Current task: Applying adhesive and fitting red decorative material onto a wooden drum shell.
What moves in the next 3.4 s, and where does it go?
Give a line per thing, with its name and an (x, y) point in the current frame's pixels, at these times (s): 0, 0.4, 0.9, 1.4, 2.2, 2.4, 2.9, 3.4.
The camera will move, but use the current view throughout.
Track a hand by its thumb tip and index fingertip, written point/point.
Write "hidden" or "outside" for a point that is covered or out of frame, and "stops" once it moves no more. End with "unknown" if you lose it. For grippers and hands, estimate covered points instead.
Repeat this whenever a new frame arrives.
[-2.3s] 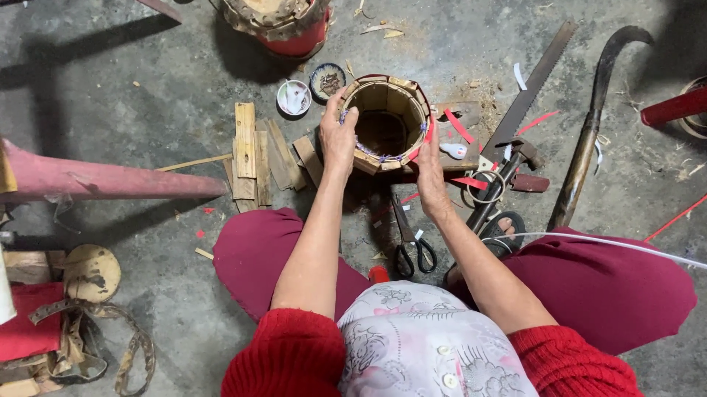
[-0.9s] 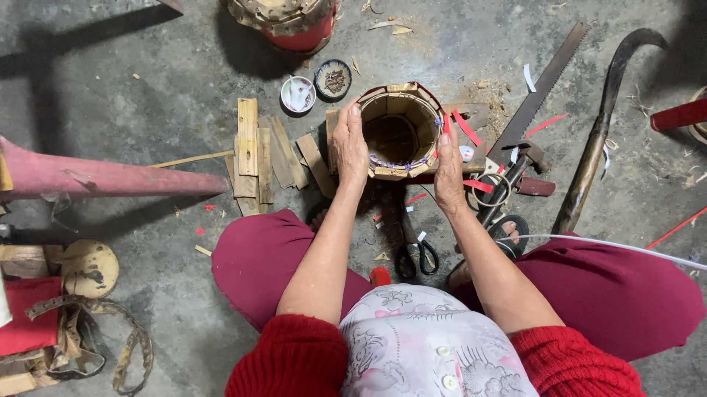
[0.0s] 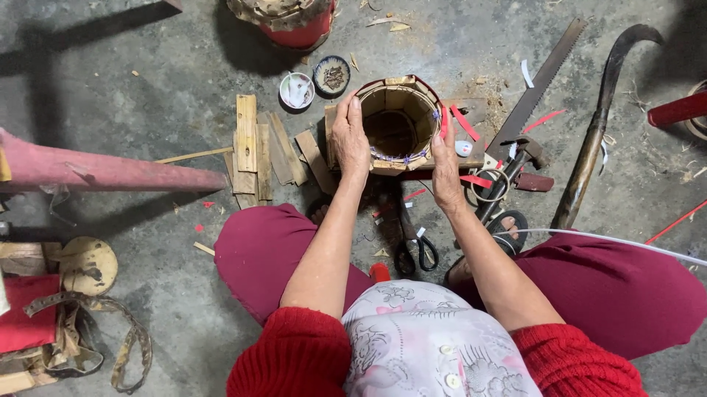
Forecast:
left hand: (353, 98)/(355, 88) (430, 159)/(426, 134) (428, 161)/(427, 139) (436, 158)/(433, 133) (438, 155)/(430, 129) (434, 154)/(442, 135) (433, 152)/(435, 139) (427, 149)/(434, 137)
right hand: (437, 137)/(447, 109) (439, 136)/(450, 107) (437, 142)/(449, 116) (435, 141)/(447, 110) (453, 138)/(447, 119) (452, 141)/(443, 126) (446, 217)/(443, 197) (627, 394)/(588, 361)

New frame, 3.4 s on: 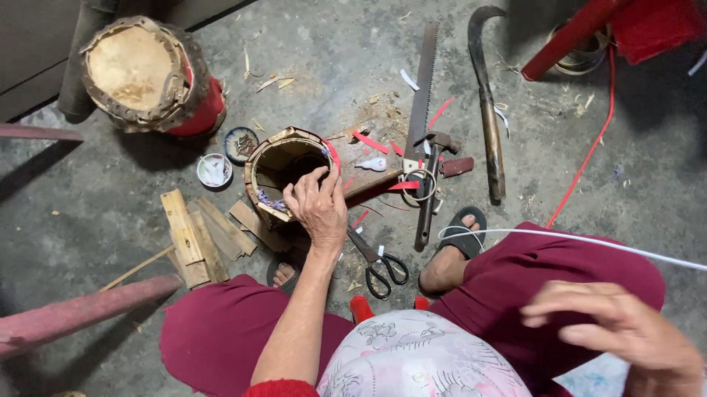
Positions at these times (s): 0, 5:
long creased red sheet: (658, 26) (526, 56)
left hand: (336, 177)/(336, 165) (376, 178)/(368, 149)
right hand: (565, 332)/(529, 315) (601, 49)/(579, 30)

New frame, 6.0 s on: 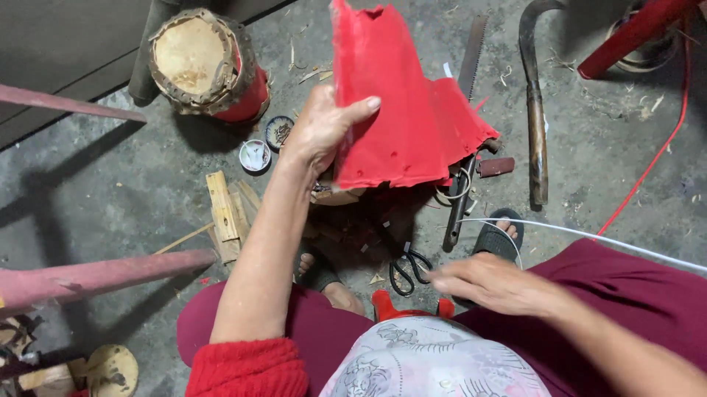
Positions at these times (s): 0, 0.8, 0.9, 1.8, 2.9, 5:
long creased red sheet: (403, 110) (378, 183) (377, 184) (385, 192) (242, 171) (244, 203)
left hand: (385, 101)/(372, 103) (302, 241)/(303, 227) (294, 247)/(292, 238) (298, 235)/(290, 227) (103, 311)/(71, 309) unknown
right hand: (431, 281)/(441, 292) (430, 177)/(427, 177) (426, 180)/(426, 179) (436, 190)/(441, 190) (360, 117)/(358, 114) (312, 229)/(306, 229)

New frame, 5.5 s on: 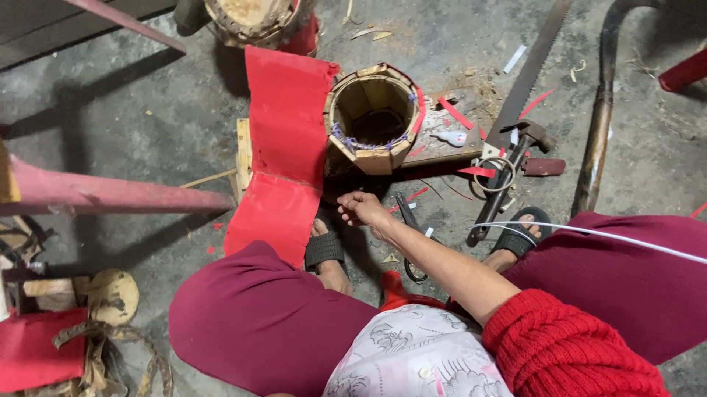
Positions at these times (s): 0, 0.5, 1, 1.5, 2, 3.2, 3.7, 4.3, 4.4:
wooden stave drum shell: (374, 116) (374, 116) (376, 124) (379, 122) (383, 118) (385, 120) (390, 117) stops
right hand: (345, 202)/(338, 201) (364, 193)/(360, 189) (430, 181)/(426, 179) (446, 138)/(436, 122) (464, 101)/(451, 82) (451, 98)/(416, 89) (444, 88)/(419, 88) (442, 144)/(448, 125) (441, 140)/(446, 120)

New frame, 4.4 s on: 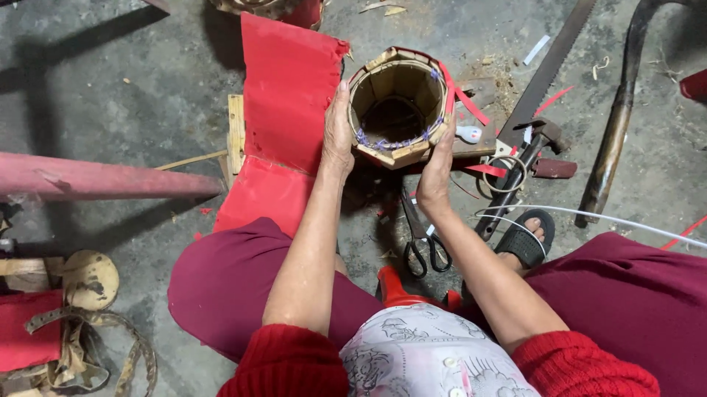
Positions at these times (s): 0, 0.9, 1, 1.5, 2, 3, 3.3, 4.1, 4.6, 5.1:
wooden stave drum shell: (399, 107) (390, 107) (391, 108) (378, 119) stops
long creased red sheet: (283, 135) (283, 135) (283, 135) (287, 149) (272, 139) outside outside (261, 196) (240, 175) (338, 210)
left hand: (342, 89)/(348, 78) (317, 113)/(336, 91) (297, 124)/(302, 111) (282, 222)/(305, 223) (198, 169)/(192, 173) outside outside (164, 108)/(157, 125) (193, 152)/(182, 107) (348, 255)/(341, 239)
right hand: (450, 135)/(455, 112) (456, 101)/(442, 69) (473, 107)/(460, 75) (405, 181)/(395, 186) (339, 190)/(334, 193) (356, 11)/outside outside (374, 214)/(385, 216) (351, 252)/(349, 251) (348, 240)/(346, 239)

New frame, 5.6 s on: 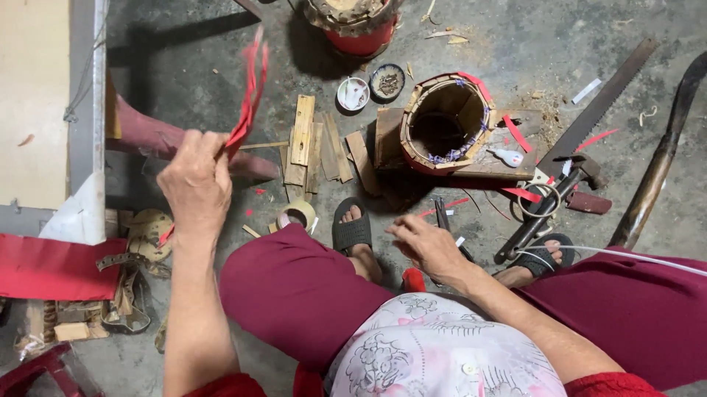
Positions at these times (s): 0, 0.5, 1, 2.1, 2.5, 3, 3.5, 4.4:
wooden stave drum shell: (446, 122) (446, 122) (446, 122) (435, 139) (437, 137) (441, 136) (441, 138) (426, 141)
long creased red sheet: (247, 105) (255, 211) (283, 198) stops
left hand: (223, 151)/(227, 145) (233, 229)/(228, 222) (256, 191)/(246, 173) (408, 139)/(395, 113) (412, 86)/(412, 72) (423, 95)/(434, 85) (423, 95)/(429, 83) (421, 115)/(444, 118)
right hand: (396, 242)/(393, 234) (415, 263)/(415, 250) (411, 256)/(413, 246) (459, 180)/(470, 143) (489, 142)/(495, 123) (482, 126)/(482, 107) (503, 129)/(494, 108) (477, 195)/(472, 187)

